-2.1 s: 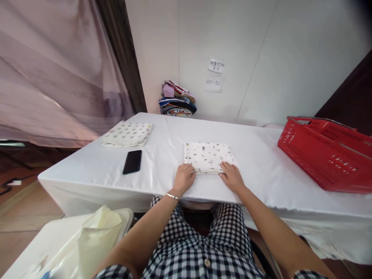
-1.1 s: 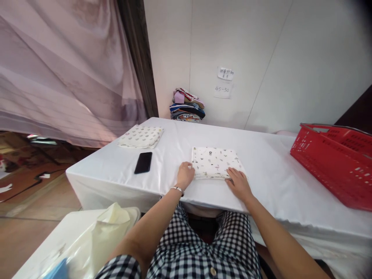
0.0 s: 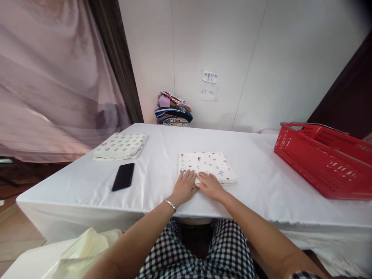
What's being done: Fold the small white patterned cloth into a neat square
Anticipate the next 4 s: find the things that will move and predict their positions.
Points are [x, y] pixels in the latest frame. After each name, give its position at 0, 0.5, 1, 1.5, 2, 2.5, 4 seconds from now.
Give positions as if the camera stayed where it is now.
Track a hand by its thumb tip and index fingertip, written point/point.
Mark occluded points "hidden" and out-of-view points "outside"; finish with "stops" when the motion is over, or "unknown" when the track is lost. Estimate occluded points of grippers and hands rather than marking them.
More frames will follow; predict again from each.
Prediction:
left hand: [197, 187]/[198, 174] [201, 175]/[198, 174] [195, 168]/[191, 161] [195, 168]/[191, 161] [195, 167]/[191, 160] [195, 167]/[191, 160] [189, 167]/[190, 163]
right hand: [198, 184]/[196, 175] [215, 167]/[216, 162] [198, 165]/[200, 157] [215, 158]/[218, 153] [219, 165]/[222, 159] [225, 170]/[225, 164] [230, 173]/[228, 167]

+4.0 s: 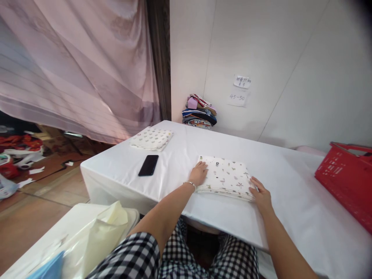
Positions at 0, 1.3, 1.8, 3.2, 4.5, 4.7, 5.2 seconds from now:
small white patterned cloth: [224, 177] [226, 180] [226, 180] [226, 179] [220, 173] stops
left hand: [206, 170]/[208, 166] [199, 162]/[202, 160] [197, 161]/[200, 159] [208, 165]/[203, 163] [208, 182]/[209, 176] [209, 183]/[212, 179] [211, 181]/[213, 179]
right hand: [250, 187]/[250, 180] [257, 185]/[256, 182] [257, 185]/[257, 182] [256, 184]/[255, 180] [255, 182]/[253, 181] [253, 186]/[251, 184] [243, 190]/[239, 186]

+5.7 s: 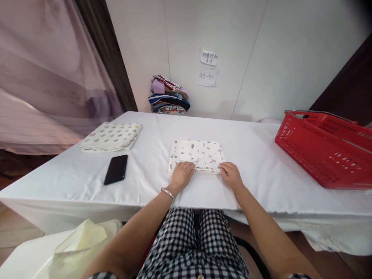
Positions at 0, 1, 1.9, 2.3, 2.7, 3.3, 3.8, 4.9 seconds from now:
right hand: [222, 169]/[218, 167] [221, 170]/[218, 168] [217, 170]/[215, 167] [217, 169]/[214, 166] [219, 169]/[216, 169] [230, 169]/[227, 166] [227, 171]/[225, 168] [227, 173]/[226, 170]

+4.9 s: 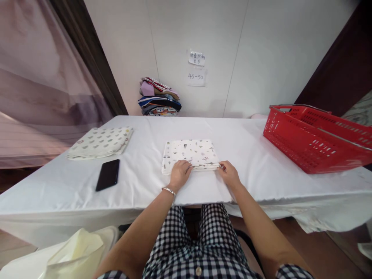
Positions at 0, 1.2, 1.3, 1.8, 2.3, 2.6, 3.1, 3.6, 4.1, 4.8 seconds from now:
left hand: [192, 167]/[192, 167] [191, 168]/[192, 168] [192, 168]/[192, 168] [191, 167]/[193, 167] [192, 168]/[193, 168] [191, 169]/[192, 170] [190, 169]/[191, 171] [157, 173]/[159, 174] [164, 168]/[162, 174] [167, 167]/[165, 167]
right hand: [219, 169]/[218, 166] [220, 166]/[217, 165] [220, 166]/[217, 164] [216, 166]/[212, 164] [210, 167]/[206, 164] [209, 168]/[206, 169] [201, 170]/[199, 169] [202, 170]/[201, 170] stops

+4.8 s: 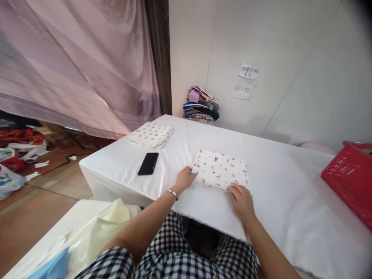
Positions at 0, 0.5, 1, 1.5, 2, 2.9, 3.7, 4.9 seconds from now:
left hand: [195, 174]/[193, 173] [199, 176]/[197, 175] [219, 194]/[221, 183] [218, 194]/[221, 183] [219, 193]/[221, 183] [210, 186]/[217, 179] [201, 166]/[199, 168] [201, 161]/[199, 163]
right hand: [232, 192]/[228, 188] [243, 193]/[239, 188] [246, 192]/[239, 187] [218, 185]/[218, 177] [239, 185]/[240, 179] [252, 182]/[253, 176] [229, 186]/[228, 178] [229, 185]/[228, 179]

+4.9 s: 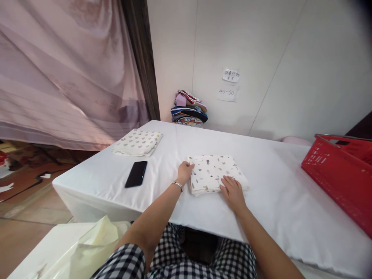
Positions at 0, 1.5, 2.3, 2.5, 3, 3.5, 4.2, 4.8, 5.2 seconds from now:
left hand: [193, 165]/[191, 167] [201, 171]/[198, 164] [201, 171]/[197, 164] unknown
right hand: [222, 186]/[220, 180] [222, 184]/[219, 179] [227, 167]/[229, 162] [231, 166]/[230, 162] [237, 176]/[240, 173] [238, 178]/[241, 178] [224, 180]/[227, 169] [230, 169]/[234, 163] [234, 177]/[238, 170]

